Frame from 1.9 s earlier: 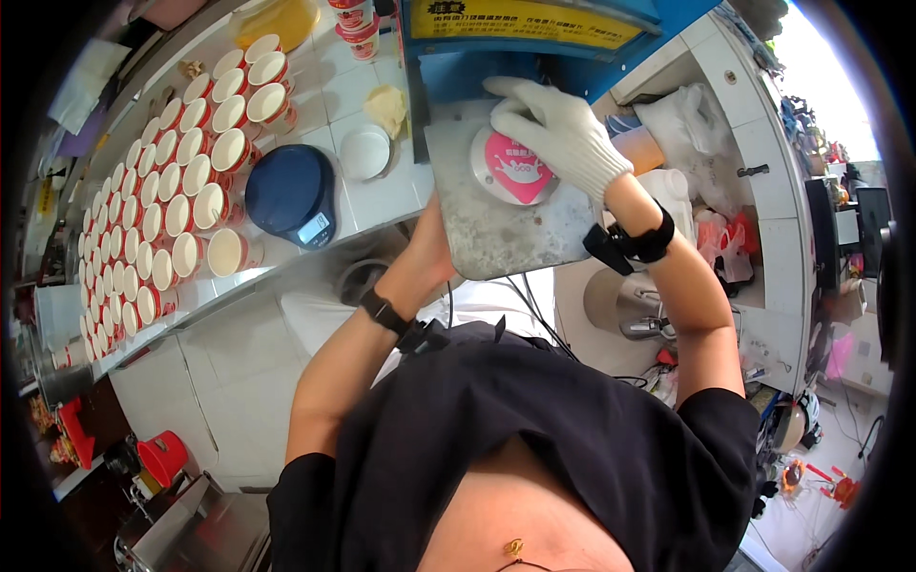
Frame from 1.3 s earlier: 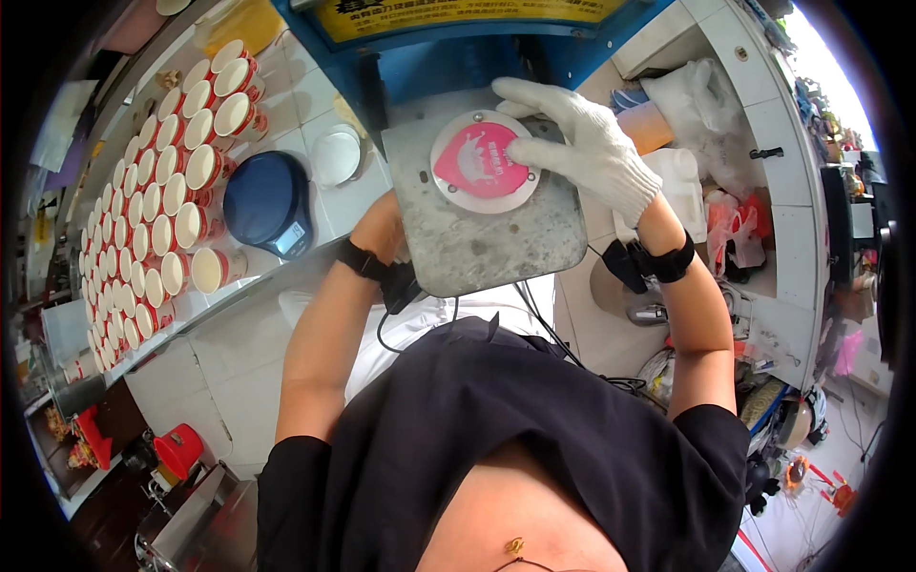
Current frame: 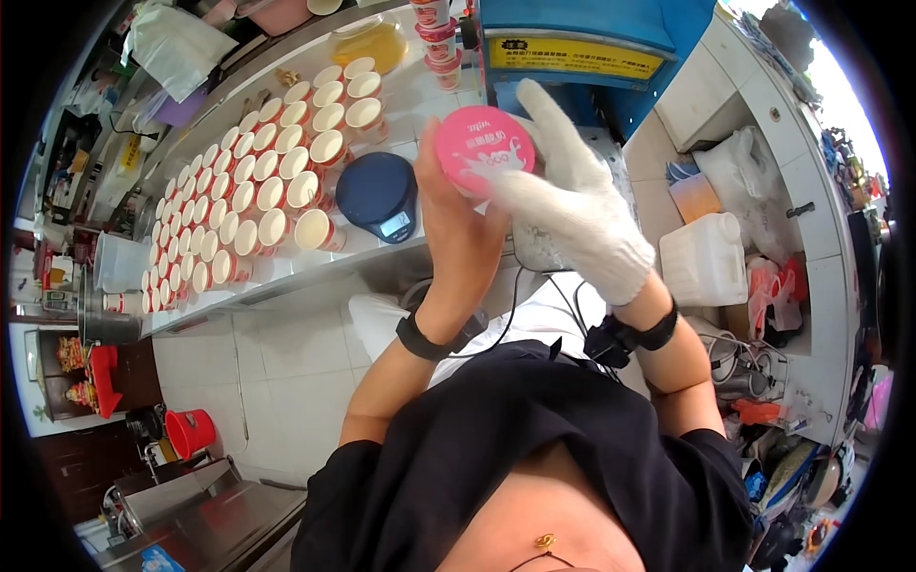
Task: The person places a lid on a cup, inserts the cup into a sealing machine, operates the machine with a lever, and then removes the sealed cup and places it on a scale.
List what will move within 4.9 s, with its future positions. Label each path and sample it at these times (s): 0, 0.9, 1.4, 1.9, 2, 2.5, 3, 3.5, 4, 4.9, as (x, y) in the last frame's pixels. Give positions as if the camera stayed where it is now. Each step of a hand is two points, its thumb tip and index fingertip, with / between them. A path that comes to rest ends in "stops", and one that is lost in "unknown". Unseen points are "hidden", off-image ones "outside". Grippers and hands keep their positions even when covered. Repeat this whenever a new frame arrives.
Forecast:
red paper cup with pink lid: (484, 152) (568, 214) (536, 173) (444, 78) (449, 82) (457, 88) stops
red paper cup: (365, 116) (365, 116) (365, 116) (365, 116) (365, 116) (365, 116) (373, 111) (364, 164) (350, 170) (350, 170)
left hand: (509, 182)/(427, 122) (581, 275)/(525, 135) (562, 229)/(555, 155) (465, 93)/(447, 83) (472, 93)/(453, 87) (443, 105)/(416, 88) (386, 117)/(359, 99) (371, 170)/(344, 144) (327, 212)/(270, 194) (346, 229)/(291, 222)
right hand: (489, 181)/(524, 101) (629, 122)/(598, 83) (651, 352)/(652, 263) (748, 222)/(695, 233) (733, 217)/(690, 231) (673, 210)/(653, 221) (666, 230)/(650, 239) (579, 285)/(573, 287) (478, 309)/(478, 299) (380, 212)/(383, 209)

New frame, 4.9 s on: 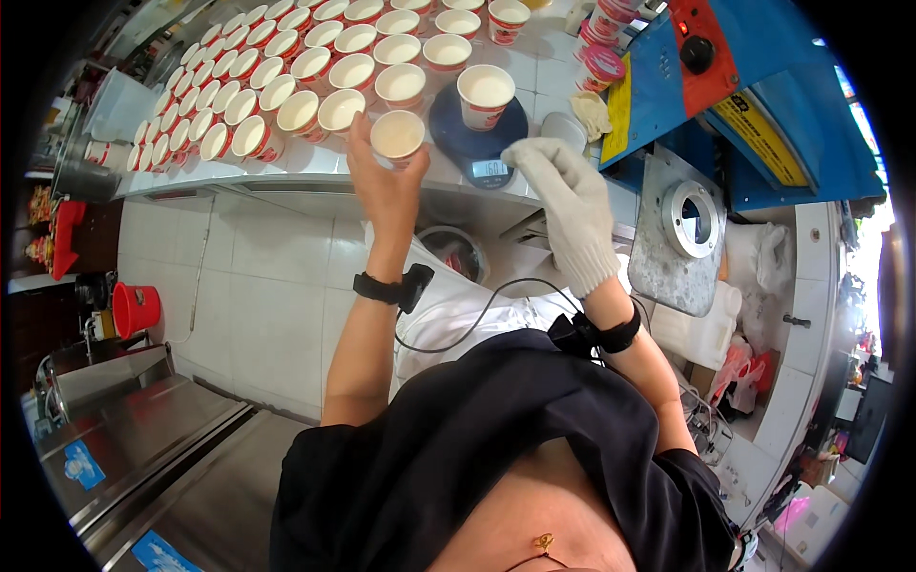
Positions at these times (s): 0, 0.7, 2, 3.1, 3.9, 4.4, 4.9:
red paper cup: (398, 137) (413, 138) (441, 136) (427, 124) (415, 125) stops
left hand: (426, 149)/(364, 114) (441, 152)/(365, 108) (456, 164)/(414, 112) (456, 142)/(400, 105) (438, 142)/(391, 109) (456, 146)/(406, 101) (505, 106)/(480, 48)
right hand: (518, 157)/(510, 153) (456, 130)/(468, 108) (478, 128)/(468, 117) (550, 85)/(537, 89) (452, 112)/(449, 106) (554, 153)/(542, 123) (714, 248)/(708, 210)

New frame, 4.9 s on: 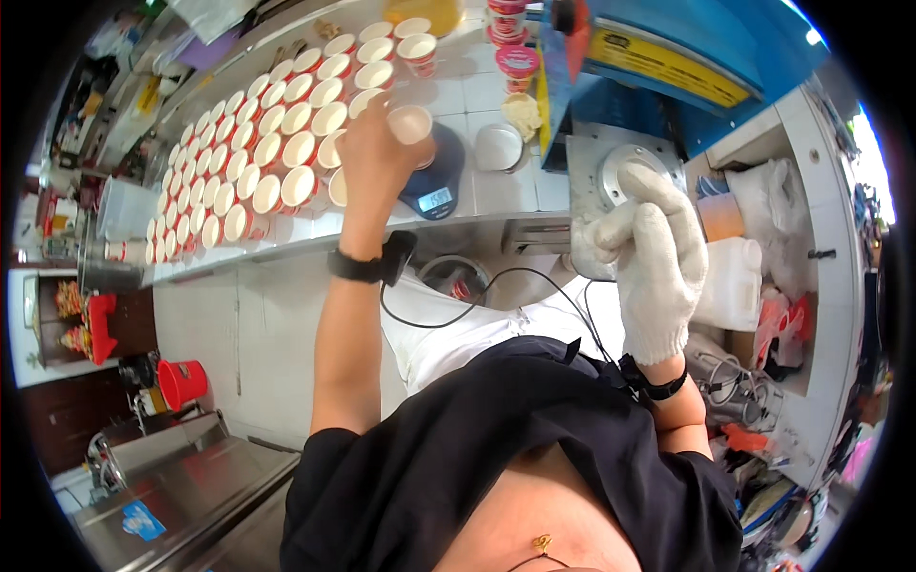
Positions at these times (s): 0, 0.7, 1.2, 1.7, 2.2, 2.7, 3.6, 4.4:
red paper cup: (412, 132) (661, 173) (649, 180) stops
round pink film lid: hidden hidden hidden (493, 140) (527, 124) (638, 199) (630, 187) (631, 185)
left hand: (429, 140)/(389, 97) (647, 195)/(671, 130) (499, 160)/(499, 145) (483, 165)/(485, 159) (507, 150)/(500, 150) (615, 229)/(622, 195) (613, 236)/(624, 190) (616, 228)/(625, 191)
right hand: (636, 211)/(618, 173) (755, 256)/(773, 231) (745, 252)/(766, 233) (736, 232)/(748, 202) (708, 214)/(704, 185) (662, 201)/(665, 171) (646, 208)/(658, 182) (645, 206)/(661, 180)

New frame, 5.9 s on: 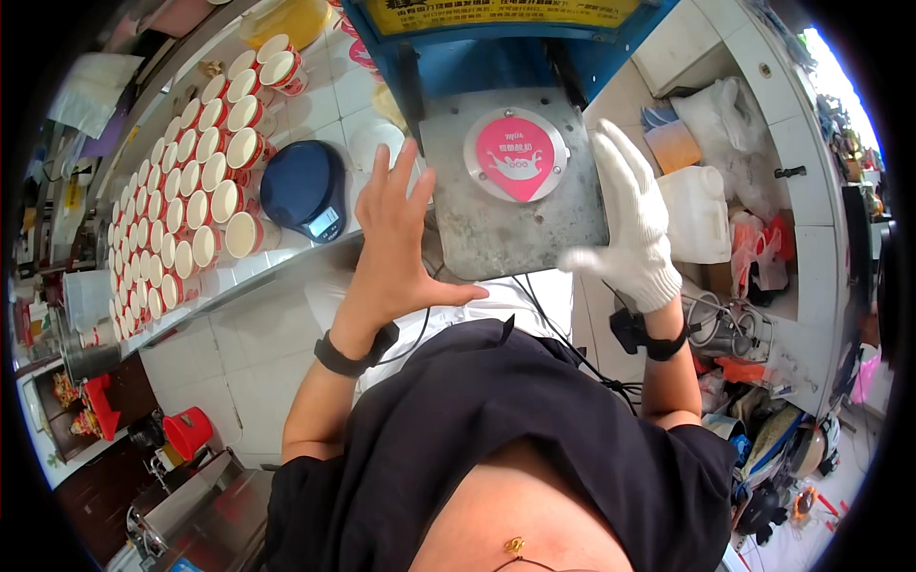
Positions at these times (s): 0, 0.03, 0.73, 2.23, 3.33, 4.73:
red paper cup: (515, 154) (515, 154) (507, 80) hidden hidden hidden
round pink film lid: (515, 154) (515, 154) (500, 81) hidden hidden hidden
sliding metal tray with ring holder: (514, 186) (514, 186) (507, 116) hidden hidden (492, 81)
left hand: (480, 278)/(432, 162) (483, 286)/(434, 167) (467, 204)/(354, 102) unknown
right hand: (556, 231)/(593, 141) (561, 247)/(597, 148) (549, 185)/(617, 96) unknown

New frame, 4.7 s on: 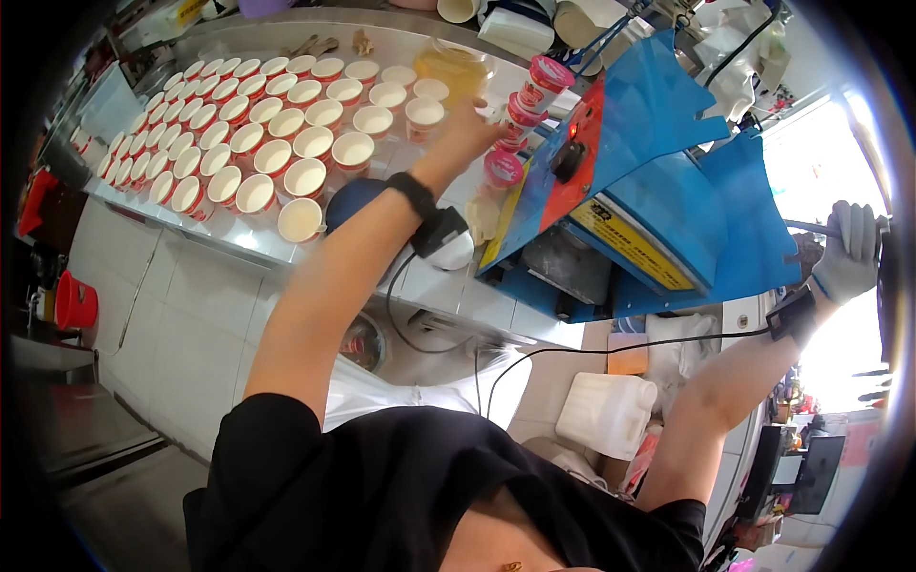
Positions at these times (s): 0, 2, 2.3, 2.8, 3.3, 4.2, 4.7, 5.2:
red paper cup: hidden hidden (584, 248) (562, 327) (553, 326) (560, 327) (586, 331) (534, 293)
round pink film lid: hidden hidden (589, 246) (565, 328) (560, 331) (566, 326) (591, 332) (539, 295)
sliding metal tray with ring holder: (567, 263) (567, 263) (566, 266) (553, 357) (567, 364) stops
left hand: (507, 132)/(479, 104) (543, 300)/(544, 287) (528, 286)/(539, 288) (477, 401)/(502, 391) (494, 298)/(517, 323) (526, 288)/(546, 305) (481, 281)/(502, 286) (524, 317)/(506, 241)
right hand: (873, 219)/(867, 256) (826, 179)/(839, 174) (810, 282)/(833, 260) (550, 344)/(590, 281) (562, 298)/(578, 262) (557, 350)/(610, 285) (555, 340)/(635, 282) (500, 322)/(575, 249)

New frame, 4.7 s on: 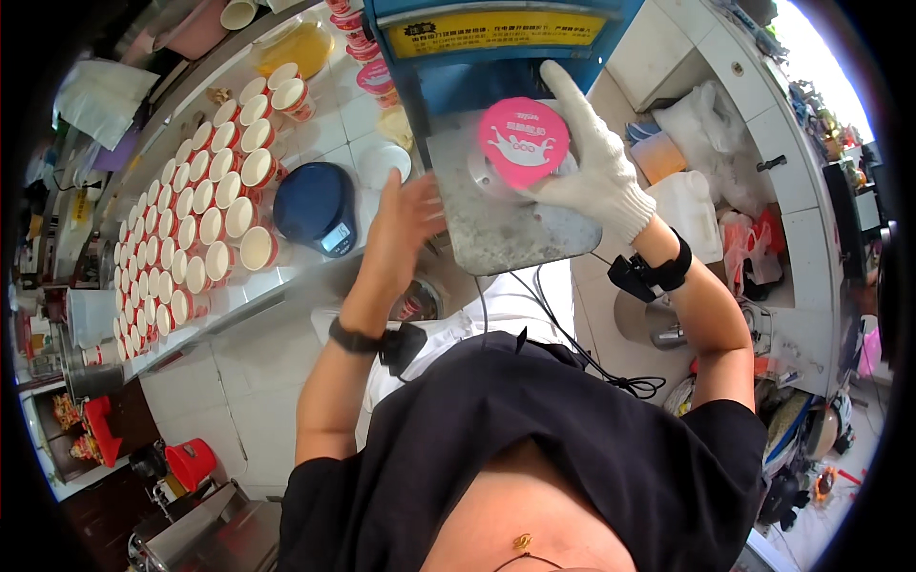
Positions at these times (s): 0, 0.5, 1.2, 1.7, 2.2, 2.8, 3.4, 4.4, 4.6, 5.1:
red paper cup: (522, 144) (367, 166) (479, 293) (424, 280) (351, 50) (364, 51) stops
red paper cup: (291, 97) (291, 97) (291, 97) (291, 97) (291, 97) (291, 97) (296, 90) (303, 111) (296, 176) (289, 188)
round pink film lid: (522, 140) (346, 175) (472, 300) (379, 109) (345, 41) (357, 40) stops
left hand: (416, 176)/(450, 166) (456, 176)/(373, 128) (497, 343)/(501, 255) (485, 306)/(504, 230) (386, 62)/(359, 51) (401, 67)/(370, 43) (314, 92)/(281, 84) (305, 108)/(276, 92) (306, 169)/(274, 149) (276, 225)/(213, 224)
right hand: (518, 176)/(549, 67) (372, 198)/(443, 82) (436, 196)/(408, 155) (463, 352)/(471, 283) (562, 256)/(555, 203) (581, 228)/(559, 193) (582, 212)/(566, 194) (570, 238)/(559, 230) (548, 264)/(534, 260) (462, 310)/(454, 303)

